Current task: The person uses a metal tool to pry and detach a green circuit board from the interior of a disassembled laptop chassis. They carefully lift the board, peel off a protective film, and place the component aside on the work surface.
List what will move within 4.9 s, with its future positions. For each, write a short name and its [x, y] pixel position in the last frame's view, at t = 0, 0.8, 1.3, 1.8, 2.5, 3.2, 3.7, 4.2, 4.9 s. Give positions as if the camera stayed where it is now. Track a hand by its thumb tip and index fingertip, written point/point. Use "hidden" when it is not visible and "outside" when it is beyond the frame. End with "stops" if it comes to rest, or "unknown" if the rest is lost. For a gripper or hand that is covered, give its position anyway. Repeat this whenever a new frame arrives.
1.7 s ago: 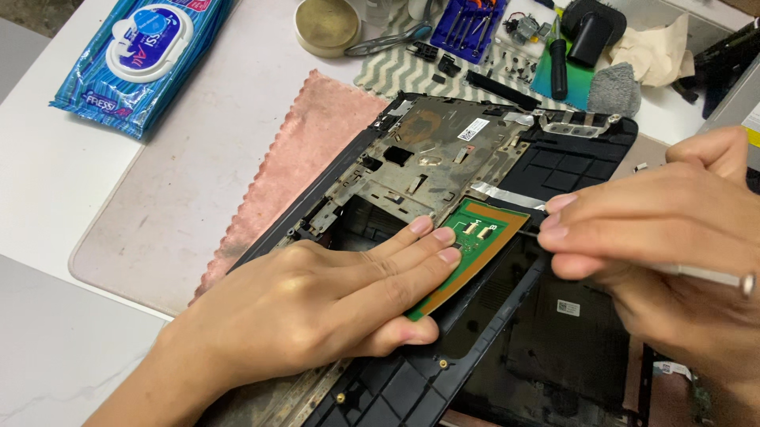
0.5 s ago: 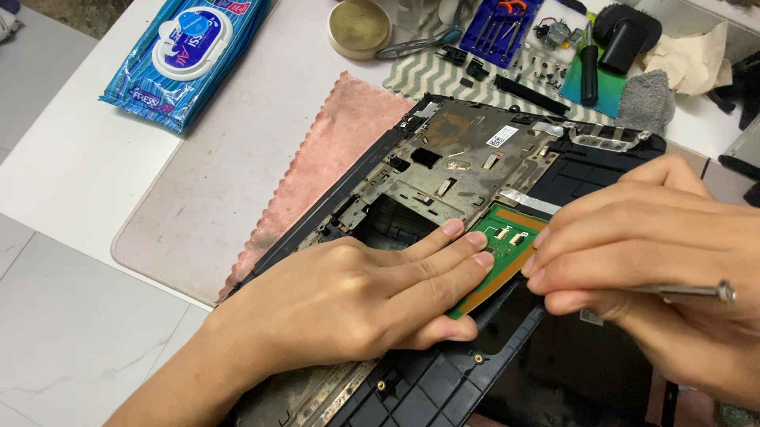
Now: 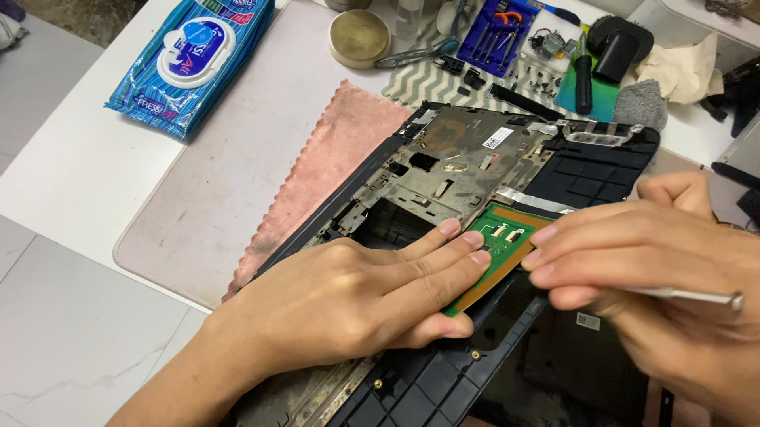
black laptop palmrest frame with metal plate: [413, 237] [416, 238] [415, 258] [429, 264] [412, 246] [488, 248] [469, 266] [455, 264] [459, 268]
green touchpad circuit board: [492, 254] [494, 254] [498, 264] [502, 267] [480, 275] [518, 331] [485, 333] stops
thin silver screwdriver: [635, 288] [628, 296] [627, 302] [582, 304] hidden hidden hidden hidden hidden
left hand: [460, 327]/[475, 256] [467, 330]/[481, 255] [497, 330]/[470, 303] [505, 323]/[442, 308] [464, 300]/[443, 260] [506, 384]/[544, 283] [470, 376]/[497, 307] [452, 366]/[457, 308] [454, 337]/[453, 324]
right hand: [559, 286]/[534, 287] [556, 286]/[539, 293] [607, 316]/[615, 362] [554, 332]/[583, 335] [501, 334]/[509, 310] [607, 397]/[621, 360] [528, 407]/[538, 377] [536, 369]/[541, 354] [531, 368]/[538, 366]

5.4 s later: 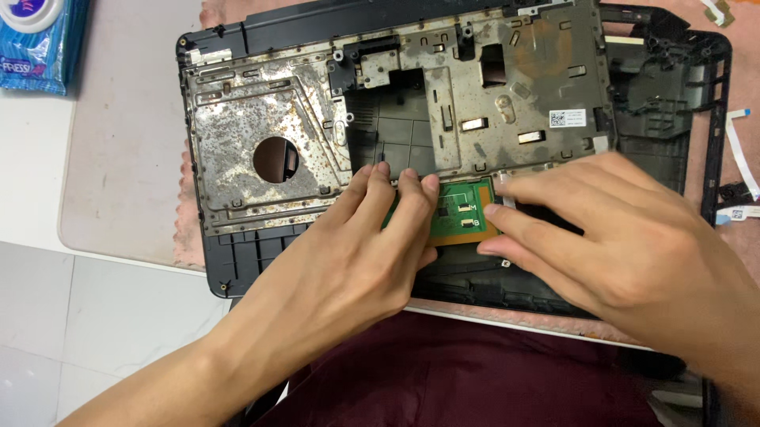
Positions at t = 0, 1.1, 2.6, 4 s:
black laptop palmrest frame with metal plate: [400, 145] [390, 146] [391, 155] [349, 137]
green touchpad circuit board: [443, 213] [438, 209] [442, 215] [409, 206]
left hand: [432, 243]/[434, 173] [433, 237]/[429, 174] [435, 246]/[433, 184] [414, 254]/[386, 200]
right hand: [485, 252]/[497, 216] [469, 241]/[478, 209] [483, 251]/[492, 228] [501, 243]/[465, 151]

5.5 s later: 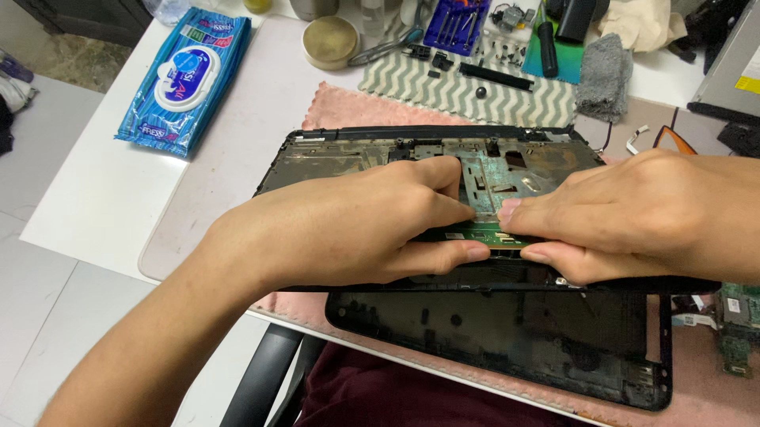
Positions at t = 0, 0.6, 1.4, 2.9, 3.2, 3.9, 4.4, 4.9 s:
black laptop palmrest frame with metal plate: [445, 196] [445, 196] [451, 193] [450, 192] [460, 194] [443, 193] [450, 194] [455, 197]
green touchpad circuit board: [475, 235] [474, 233] [473, 235] [496, 227] [496, 223] [483, 222] [477, 235] [481, 238]
left hand: [480, 257]/[433, 249] [478, 257]/[441, 247] [473, 219]/[420, 246] [395, 240]/[421, 240] [374, 227]/[420, 238] [451, 275]/[412, 235] [436, 264]/[390, 256] [423, 250]/[398, 251]
right hand: [545, 259]/[507, 216] [541, 252]/[501, 220] [542, 252]/[507, 225] [543, 251]/[516, 228] [550, 245]/[518, 219] [554, 251]/[518, 219] [549, 268]/[515, 240] [547, 278]/[522, 247]

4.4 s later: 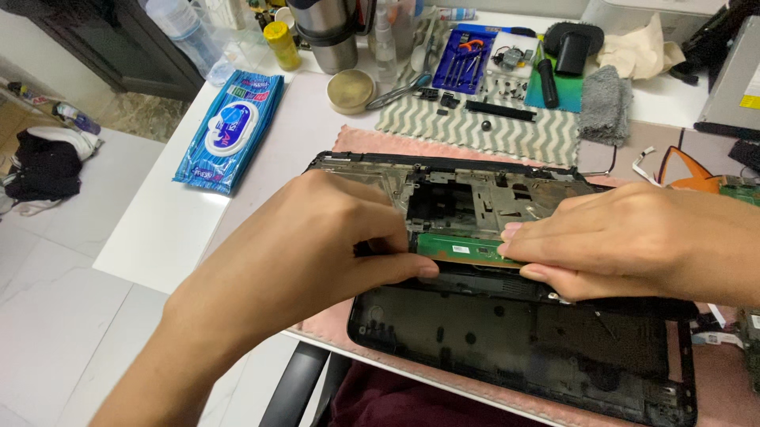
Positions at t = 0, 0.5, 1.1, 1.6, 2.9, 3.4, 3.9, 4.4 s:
black laptop palmrest frame with metal plate: [445, 216] [452, 219] [452, 226] [463, 216] [441, 217] [434, 222] stops
green touchpad circuit board: [470, 250] [477, 253] [474, 262] [488, 261] [485, 265] [489, 275] stops
thin silver screwdriver: [603, 325] hidden hidden hidden [650, 322] [702, 344] [656, 336] [610, 338]
left hand: [432, 274]/[393, 268] [426, 266]/[404, 267] [486, 290]/[468, 234] [488, 284]/[458, 261] [486, 288]/[432, 268] [496, 304]/[448, 278] [494, 307]/[448, 282] [494, 306]/[448, 286]
right hand: [543, 280]/[508, 254] [540, 289]/[515, 261] [542, 307]/[520, 267] [562, 304]/[528, 252] [658, 332]/[682, 326] [684, 359]/[709, 321] [667, 330]/[648, 315] [598, 325]/[592, 318]

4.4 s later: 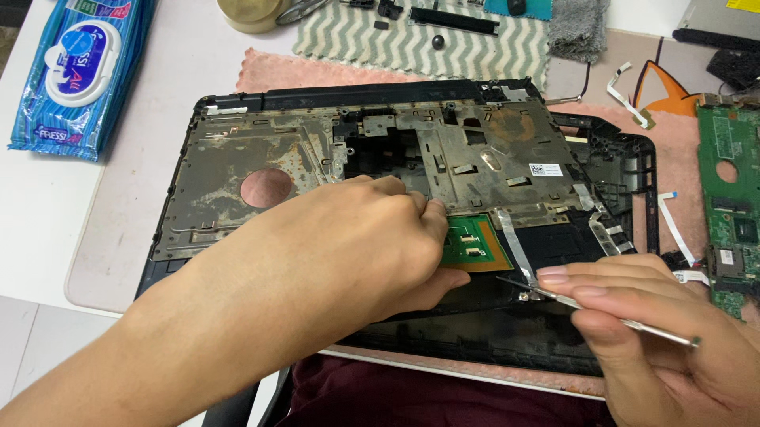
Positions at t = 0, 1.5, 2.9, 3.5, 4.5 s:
thin silver screwdriver: [600, 312] [617, 302] [613, 310] [620, 320] [609, 317]
left hand: [460, 283]/[402, 261] [456, 283]/[408, 260] [456, 278]/[414, 257] [432, 276]/[416, 269] [391, 268]/[422, 273]
right hand: [589, 301]/[581, 292] [612, 294]/[600, 289] [614, 303]/[594, 298] [620, 320]/[597, 304] [597, 298]/[573, 303]

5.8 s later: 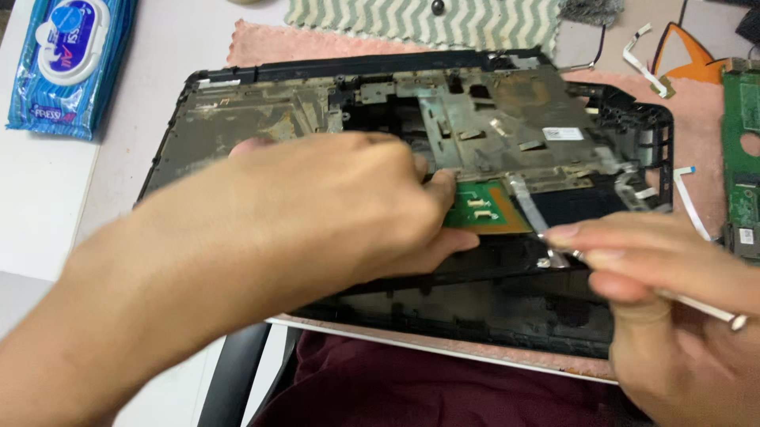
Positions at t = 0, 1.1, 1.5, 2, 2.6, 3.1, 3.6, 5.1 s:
black laptop palmrest frame with metal plate: [386, 154] [389, 136] [390, 147] [400, 142] [405, 179] [407, 176] [406, 179] [393, 200]
green touchpad circuit board: [465, 206] [464, 166] [454, 204] [443, 211] [440, 244] [435, 245] [426, 246] [432, 247]
thin silver screwdriver: [641, 282] [710, 198] [643, 259] [640, 286] [571, 287] [555, 295] [549, 291] [588, 286]
left hand: [429, 234]/[414, 219] [452, 198]/[364, 189] [459, 241]/[380, 210] [457, 251]/[428, 198] [481, 263]/[422, 200] [470, 262]/[435, 201] [414, 278]/[419, 221] [362, 253]/[421, 225]
right hand: [620, 274]/[605, 261] [691, 176]/[671, 188] [622, 242]/[601, 239] [629, 269]/[606, 260] [550, 282]/[545, 270] [538, 292]/[533, 279] [530, 290]/[523, 275] [578, 287]/[576, 279]

